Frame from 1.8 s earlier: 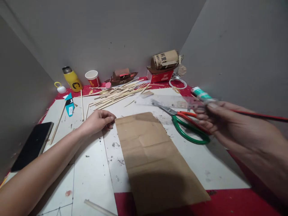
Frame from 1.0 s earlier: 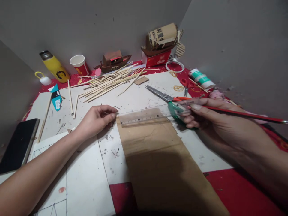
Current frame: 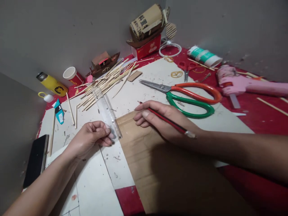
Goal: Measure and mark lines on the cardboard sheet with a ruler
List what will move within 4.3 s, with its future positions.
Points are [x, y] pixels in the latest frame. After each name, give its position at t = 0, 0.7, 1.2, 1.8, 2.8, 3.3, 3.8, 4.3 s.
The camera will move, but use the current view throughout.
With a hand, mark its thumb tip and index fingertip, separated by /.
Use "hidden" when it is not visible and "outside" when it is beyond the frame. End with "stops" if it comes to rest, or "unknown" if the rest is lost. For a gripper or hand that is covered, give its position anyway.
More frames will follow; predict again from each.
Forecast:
clear plastic ruler: [107, 113] [113, 115] [113, 115] [114, 113] [117, 114] [114, 115] [112, 113] [115, 114]
red and black pencil: [166, 119] [148, 137] [148, 138] [146, 137] [145, 129] [143, 130] [144, 132] [143, 134]
left hand: [117, 130]/[109, 134] [116, 135]/[121, 119] [118, 132]/[122, 117] [115, 141]/[119, 116] [122, 141]/[121, 117] [120, 141]/[120, 117] [117, 144]/[116, 117] [118, 145]/[120, 119]
right hand: [142, 112]/[136, 112] [135, 135]/[127, 127] [136, 134]/[126, 126] [136, 134]/[127, 127] [137, 133]/[130, 126] [134, 134]/[128, 123] [135, 131]/[126, 122] [136, 131]/[127, 123]

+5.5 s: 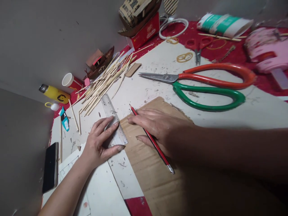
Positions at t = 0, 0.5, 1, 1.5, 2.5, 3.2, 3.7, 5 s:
clear plastic ruler: [112, 120] [112, 119] [109, 123] [109, 124] [109, 125] [107, 124] [106, 117] [155, 125]
red and black pencil: [152, 139] [154, 136] [142, 107] [142, 107] [141, 113] [137, 104] [141, 100] [216, 141]
left hand: [123, 148]/[120, 123] [123, 146]/[122, 124] [125, 146]/[120, 125] [126, 147]/[121, 127] [127, 147]/[122, 127] [124, 150]/[121, 132] [105, 132]/[106, 129] unknown
right hand: [137, 135]/[127, 127] [139, 127]/[129, 122] [122, 119]/[124, 123] [121, 118]/[123, 122] [125, 126]/[129, 136] [115, 113]/[128, 117] [117, 109]/[126, 116] [171, 140]/[148, 113]

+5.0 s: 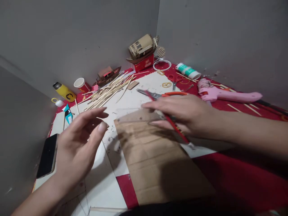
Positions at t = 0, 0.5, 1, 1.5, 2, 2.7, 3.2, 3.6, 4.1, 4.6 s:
clear plastic ruler: [146, 115] [171, 131] [165, 132] [168, 114] [164, 106] [143, 113] [139, 119] [136, 121] [135, 121] [139, 120]
red and black pencil: [171, 122] [200, 144] [194, 142] [187, 121] [192, 114] [153, 115] [147, 120] [146, 123] [150, 121] [170, 105]
brown cardboard sheet: [155, 156] [155, 156] [155, 156] [148, 155] [146, 154] [145, 157] stops
right hand: [153, 123]/[143, 110] [179, 142]/[171, 129] [172, 145]/[166, 133] [166, 121]/[164, 116] [163, 116]/[162, 108] [144, 117]/[139, 111] [138, 122]/[133, 118] [137, 126]/[130, 120] [141, 123]/[132, 118] [149, 106]/[141, 104]

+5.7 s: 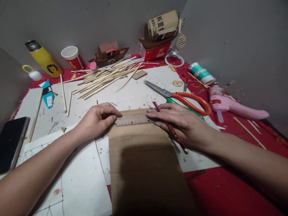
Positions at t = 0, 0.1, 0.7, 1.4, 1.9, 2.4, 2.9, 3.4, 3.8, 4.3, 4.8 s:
clear plastic ruler: [140, 119] [140, 119] [142, 119] [145, 117] [145, 118] [144, 117] [144, 117] [145, 117] [141, 117] [136, 108] [135, 108]
red and black pencil: [170, 126] [169, 125] [171, 124] [209, 133] [203, 134] [204, 132] [204, 131] [204, 129] [175, 120] [169, 107] [164, 107]
left hand: [116, 117]/[122, 118] [116, 118]/[123, 119] [122, 122]/[129, 121] [122, 123]/[132, 121] [123, 123]/[132, 121] [123, 123]/[131, 122] [124, 123]/[132, 122] [122, 122]/[131, 120] [123, 122]/[127, 109] [112, 99]/[117, 101] [116, 107]/[115, 106]
right hand: [157, 122]/[145, 118] [156, 122]/[145, 118] [161, 119]/[148, 111] [164, 125]/[162, 124] [165, 125]/[159, 127] [165, 126]/[159, 128] [164, 125]/[157, 126] [168, 119]/[156, 113] [158, 121]/[148, 113] [150, 102]/[145, 102] [146, 103]/[142, 102]

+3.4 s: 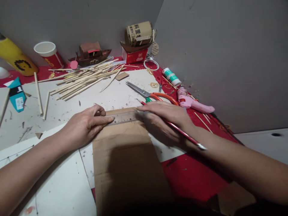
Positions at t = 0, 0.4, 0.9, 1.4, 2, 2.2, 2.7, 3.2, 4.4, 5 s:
clear plastic ruler: [127, 117] [123, 117] [118, 109] [117, 109] [117, 109] [118, 109] [121, 109] [120, 108] [121, 108] [122, 103]
red and black pencil: [171, 124] [151, 118] [146, 107] [142, 106] [140, 107] [140, 107] [166, 109] [159, 111] [160, 113] [191, 115]
left hand: [105, 123]/[114, 121] [106, 123]/[111, 110] [93, 100]/[100, 102] [98, 108]/[98, 107] [101, 111]/[100, 109] [102, 111]/[100, 110] [100, 111]/[99, 110] [100, 110]/[99, 110] [101, 110]/[100, 110] [99, 109]/[97, 106]
right hand: [145, 117]/[135, 112] [137, 119]/[129, 113] [130, 103]/[126, 102] [127, 103]/[123, 103] [126, 103]/[122, 103] [127, 103]/[122, 102] [136, 106]/[132, 110] [134, 109]/[134, 114] [134, 111]/[135, 117] [158, 97]/[146, 97]

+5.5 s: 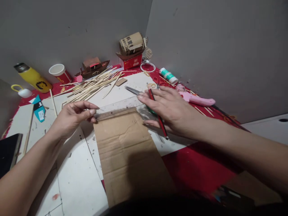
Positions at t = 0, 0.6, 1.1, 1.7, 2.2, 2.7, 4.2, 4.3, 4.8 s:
clear plastic ruler: [123, 109] [151, 106] [142, 115] [124, 120] stops
red and black pencil: [158, 114] [192, 129] [186, 132] [148, 119] [149, 118] [150, 120] [175, 123] [172, 123] [171, 124]
brown cardboard sheet: [128, 154] [132, 155] [125, 136] stops
left hand: [98, 113]/[96, 110] [105, 120]/[100, 121] [94, 106]/[92, 106] [107, 120]/[105, 121] stops
right hand: [144, 118]/[137, 99] [163, 123]/[156, 112] [161, 124]/[153, 111] [136, 121]/[131, 111] [137, 120]/[132, 111] [138, 119]/[131, 113] [143, 122]/[138, 123] [143, 122]/[139, 124] [143, 122]/[142, 126]

